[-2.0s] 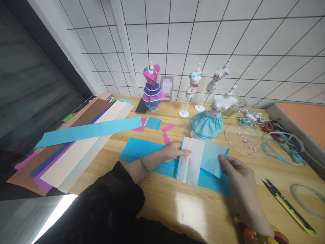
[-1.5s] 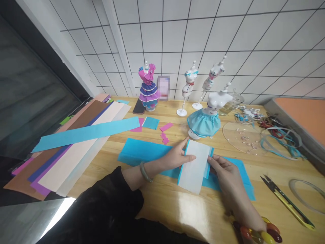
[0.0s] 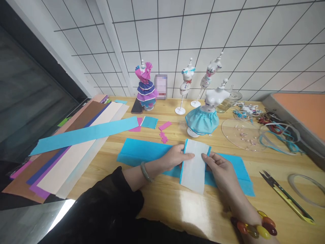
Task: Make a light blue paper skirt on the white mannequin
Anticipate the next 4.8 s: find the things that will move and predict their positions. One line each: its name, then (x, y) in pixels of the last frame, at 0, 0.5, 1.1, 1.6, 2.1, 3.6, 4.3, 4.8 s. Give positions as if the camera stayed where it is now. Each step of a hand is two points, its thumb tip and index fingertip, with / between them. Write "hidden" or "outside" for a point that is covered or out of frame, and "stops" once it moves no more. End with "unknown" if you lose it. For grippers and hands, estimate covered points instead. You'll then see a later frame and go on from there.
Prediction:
left hand: (198, 156)/(194, 153) (195, 153)/(189, 157) (196, 154)/(188, 157) (196, 152)/(186, 156) (194, 149)/(183, 157) (198, 157)/(187, 160) (194, 153)/(186, 158) (193, 152)/(184, 156)
right hand: (201, 156)/(201, 157) (205, 155)/(208, 160) (205, 154)/(210, 161) (205, 154)/(209, 160) (204, 155)/(207, 159) (204, 155)/(204, 154) (204, 156)/(208, 150) (204, 158)/(210, 140)

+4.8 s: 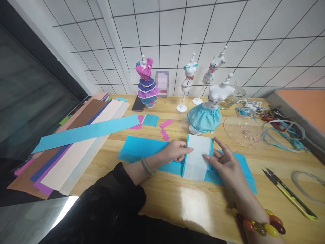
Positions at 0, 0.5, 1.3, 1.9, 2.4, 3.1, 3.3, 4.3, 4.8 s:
left hand: (195, 150)/(185, 154) (195, 150)/(185, 153) (194, 147)/(186, 152) (193, 144)/(190, 147) (194, 149)/(188, 151) (193, 147)/(187, 151) (193, 147)/(188, 150) (193, 150)/(191, 147) (190, 145)/(188, 146)
right hand: (206, 156)/(212, 138) (203, 157)/(202, 150) (205, 157)/(203, 150) (206, 157)/(205, 150) (206, 157)/(205, 149) (204, 156)/(208, 141) stops

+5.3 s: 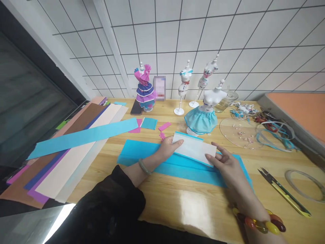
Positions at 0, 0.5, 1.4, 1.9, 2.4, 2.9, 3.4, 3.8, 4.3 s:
folded white and light blue paper: (194, 149) (190, 145) (190, 143) (189, 143) (195, 152) (199, 170) (227, 170) stops
white mannequin with light blue skirt: (204, 115) (204, 115) (204, 115) (204, 115) (204, 115) (204, 115) (204, 115) (204, 115) (202, 129)
left hand: (186, 141)/(186, 141) (181, 137)/(181, 140) (181, 136)/(179, 140) (180, 136)/(179, 139) (185, 142)/(182, 146) (192, 156)/(188, 158) (192, 152)/(189, 155) (191, 151)/(188, 154) (184, 138)/(187, 129)
right hand: (206, 154)/(210, 142) (209, 151)/(215, 141) (209, 151)/(214, 142) (241, 167)/(242, 158) unknown

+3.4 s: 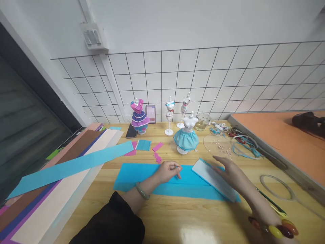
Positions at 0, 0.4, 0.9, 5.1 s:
white mannequin with light blue skirt: (187, 136) (187, 136) (187, 146) (192, 155)
left hand: (184, 168)/(182, 171) (182, 167)/(182, 170) (174, 154)/(176, 147) (178, 156)/(180, 148)
right hand: (212, 165)/(211, 158) (188, 135)/(192, 127) (187, 145)/(190, 144) unknown

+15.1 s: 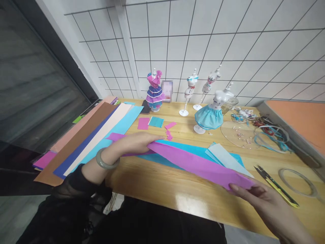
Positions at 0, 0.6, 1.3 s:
purple paper strip: (184, 159) (177, 155) (176, 151)
left hand: (151, 148)/(166, 143) (156, 134)/(164, 129) (166, 136)/(167, 134)

